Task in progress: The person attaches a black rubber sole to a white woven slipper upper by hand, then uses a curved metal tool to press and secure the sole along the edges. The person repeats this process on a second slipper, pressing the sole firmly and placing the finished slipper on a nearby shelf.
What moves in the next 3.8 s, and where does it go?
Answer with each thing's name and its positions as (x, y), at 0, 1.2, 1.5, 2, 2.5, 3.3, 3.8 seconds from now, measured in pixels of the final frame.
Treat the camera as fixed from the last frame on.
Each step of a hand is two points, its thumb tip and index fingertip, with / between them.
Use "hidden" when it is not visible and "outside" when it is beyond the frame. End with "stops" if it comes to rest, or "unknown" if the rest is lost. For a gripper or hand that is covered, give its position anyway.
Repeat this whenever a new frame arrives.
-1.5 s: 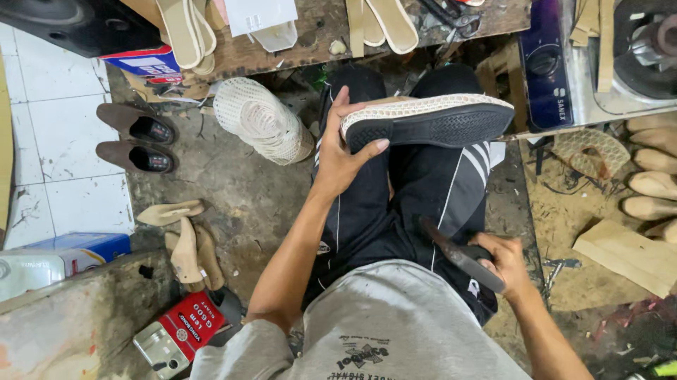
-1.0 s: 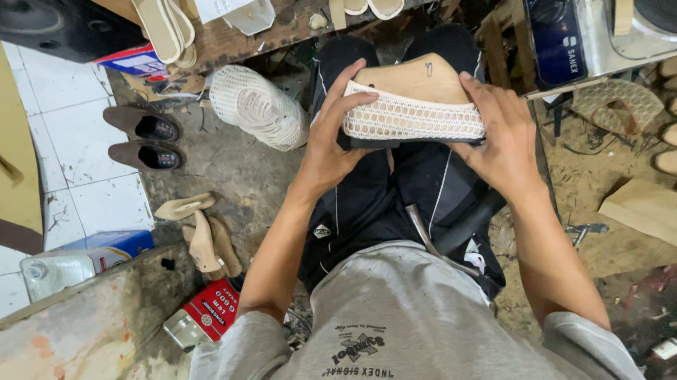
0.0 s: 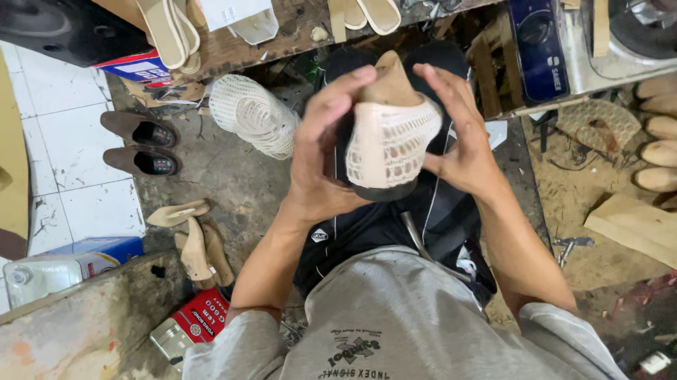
white woven slipper with black sole on wooden last: (389, 132) (437, 119) (443, 122) (467, 116) (445, 124) (373, 139) (368, 144)
left hand: (407, 181)/(348, 103) (453, 172)/(441, 87) (462, 160)/(449, 86) (354, 125)/(347, 96) (332, 127)/(330, 102) (321, 91)/(383, 74) (318, 92)/(384, 79)
right hand: (406, 154)/(427, 76) (419, 190)/(469, 109) (434, 178)/(474, 110) (525, 141)/(522, 107) (526, 150)/(508, 109) (381, 236)/(419, 164) (381, 244)/(412, 156)

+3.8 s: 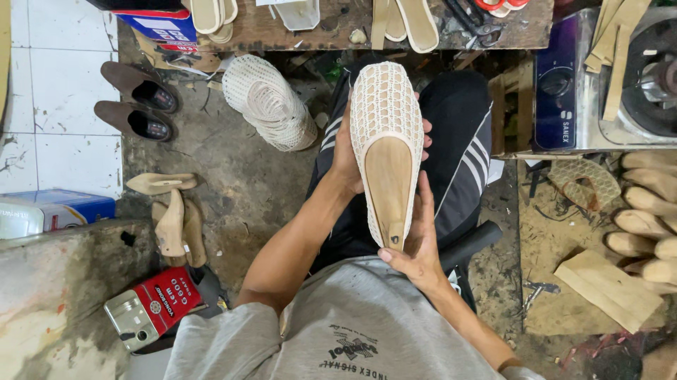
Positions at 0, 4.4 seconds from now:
right hand: (380, 251)/(425, 173) (438, 129)/(433, 114)

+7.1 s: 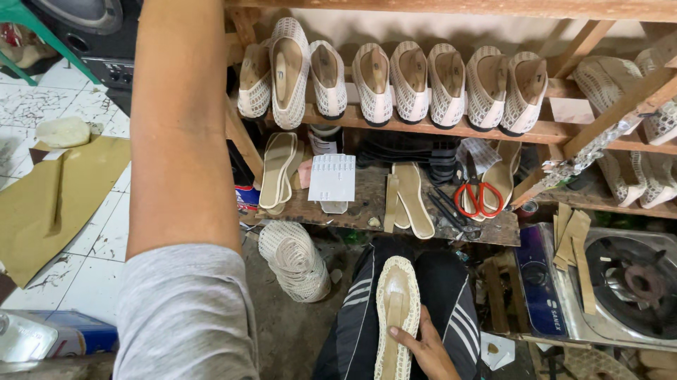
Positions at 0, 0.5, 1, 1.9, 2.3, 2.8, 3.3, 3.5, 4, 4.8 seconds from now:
white woven slipper upper on wooden last: (397, 320) (393, 320) (414, 341) (393, 345) (382, 316) (371, 277) (366, 274) (360, 269) (361, 258) (361, 259)
black rubber sole: hidden hidden (317, 155) (517, 312) (513, 308) (466, 297) (429, 286) (395, 297) (384, 298) (382, 301)
right hand: (385, 317)/(402, 292) (385, 316)/(418, 284) (466, 303)/(536, 279) (528, 305)/(497, 271) (525, 307)/(481, 264) (459, 319)/(458, 304) (437, 303)/(429, 287) (410, 305)/(399, 293) (400, 304)/(393, 293) (400, 308)/(393, 304)

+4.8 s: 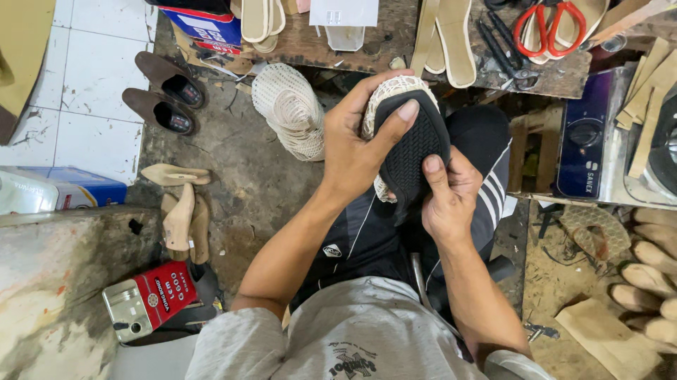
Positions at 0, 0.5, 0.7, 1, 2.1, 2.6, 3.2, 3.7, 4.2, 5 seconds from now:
white woven slipper upper on wooden last: (389, 97) (383, 103) (380, 111) (370, 112) (342, 122) (346, 128) (343, 123) (340, 118) (354, 122) (419, 212)
black rubber sole: (411, 151) (402, 157) (393, 165) (384, 167) (360, 125) (372, 118) (352, 137) (351, 130) (370, 139) (426, 248)
left hand: (412, 109)/(407, 79) (398, 118)/(400, 84) (388, 125)/(396, 96) (377, 128)/(383, 98) (330, 53)/(341, 40) (342, 45)/(345, 42) (337, 101)/(331, 82) (350, 115)/(335, 91) (376, 130)/(346, 90) (395, 263)/(391, 235)
right hand: (431, 159)/(421, 155) (421, 166)/(408, 164) (411, 173)/(399, 176) (399, 173)/(391, 178) (382, 138)/(394, 164) (387, 125)/(395, 151) (374, 156)/(394, 183) (373, 147)/(388, 175) (396, 167)/(388, 164) (435, 241)/(471, 211)

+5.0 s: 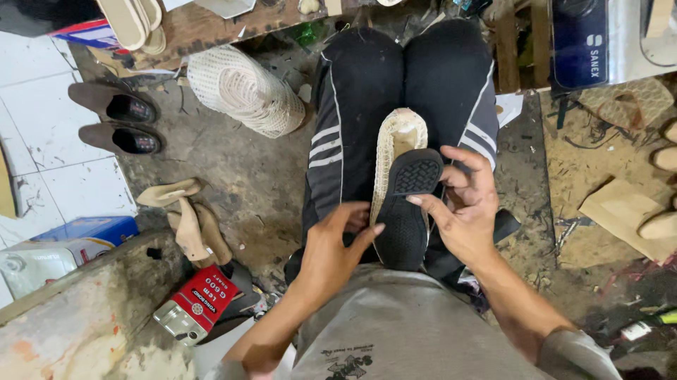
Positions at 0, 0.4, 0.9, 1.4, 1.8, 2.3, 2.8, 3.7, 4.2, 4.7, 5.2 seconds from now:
white woven slipper upper on wooden last: (396, 164) (401, 146) (403, 137) (403, 129) (396, 158) (388, 178) (419, 117) (393, 108) (362, 106) (361, 94) (373, 93)
black rubber sole: (407, 208) (405, 197) (403, 183) (401, 172) (397, 197) (394, 218) (421, 165) (391, 154) (363, 144) (365, 124) (378, 123)
left hand: (381, 233)/(369, 204) (394, 192)/(380, 166) (394, 179)/(379, 153) (395, 172)/(374, 143) (407, 177)/(388, 114) (415, 190)/(403, 129) (430, 182)/(438, 112) (394, 155)/(384, 115) (360, 151)/(348, 115) (345, 132)/(321, 93) (349, 130)/(327, 101)
right hand: (415, 198)/(447, 152) (414, 197)/(434, 159) (412, 184)/(433, 147) (408, 174)/(461, 90) (409, 193)/(435, 82) (403, 233)/(463, 152) (426, 165)/(460, 144) (383, 150)/(419, 133) (360, 153)/(393, 107) (368, 130)/(377, 115) (398, 127)/(408, 105)

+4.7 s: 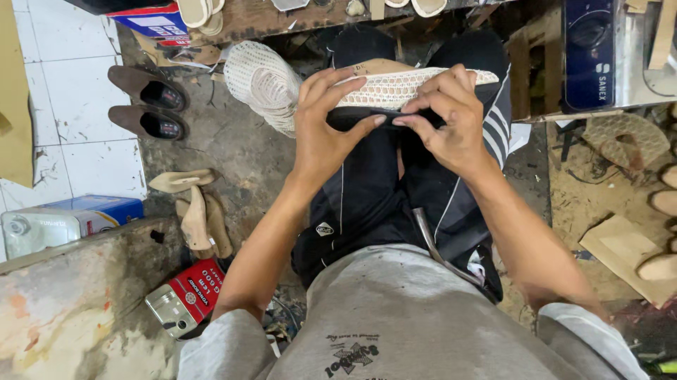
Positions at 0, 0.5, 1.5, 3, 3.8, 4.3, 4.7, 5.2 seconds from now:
white woven slipper upper on wooden last: (397, 88) (407, 89) (390, 97) (406, 84) (431, 100) (451, 107) (434, 103) (436, 105)
black rubber sole: (397, 115) (408, 117) (420, 121) (433, 99) (414, 132) (421, 148) (419, 140) (409, 147)
left hand: (378, 121)/(363, 80) (379, 122)/(365, 91) (444, 121)/(443, 76) (471, 101)/(474, 46) (431, 145)/(431, 84) (441, 152)/(444, 113) (410, 145)/(419, 108) (418, 149)/(413, 116)
right hand: (397, 123)/(408, 108) (425, 124)/(439, 102) (465, 113)/(466, 104) (471, 82)/(476, 48) (425, 142)/(445, 113) (437, 146)/(459, 132) (423, 148)/(452, 124) (421, 150)/(447, 137)

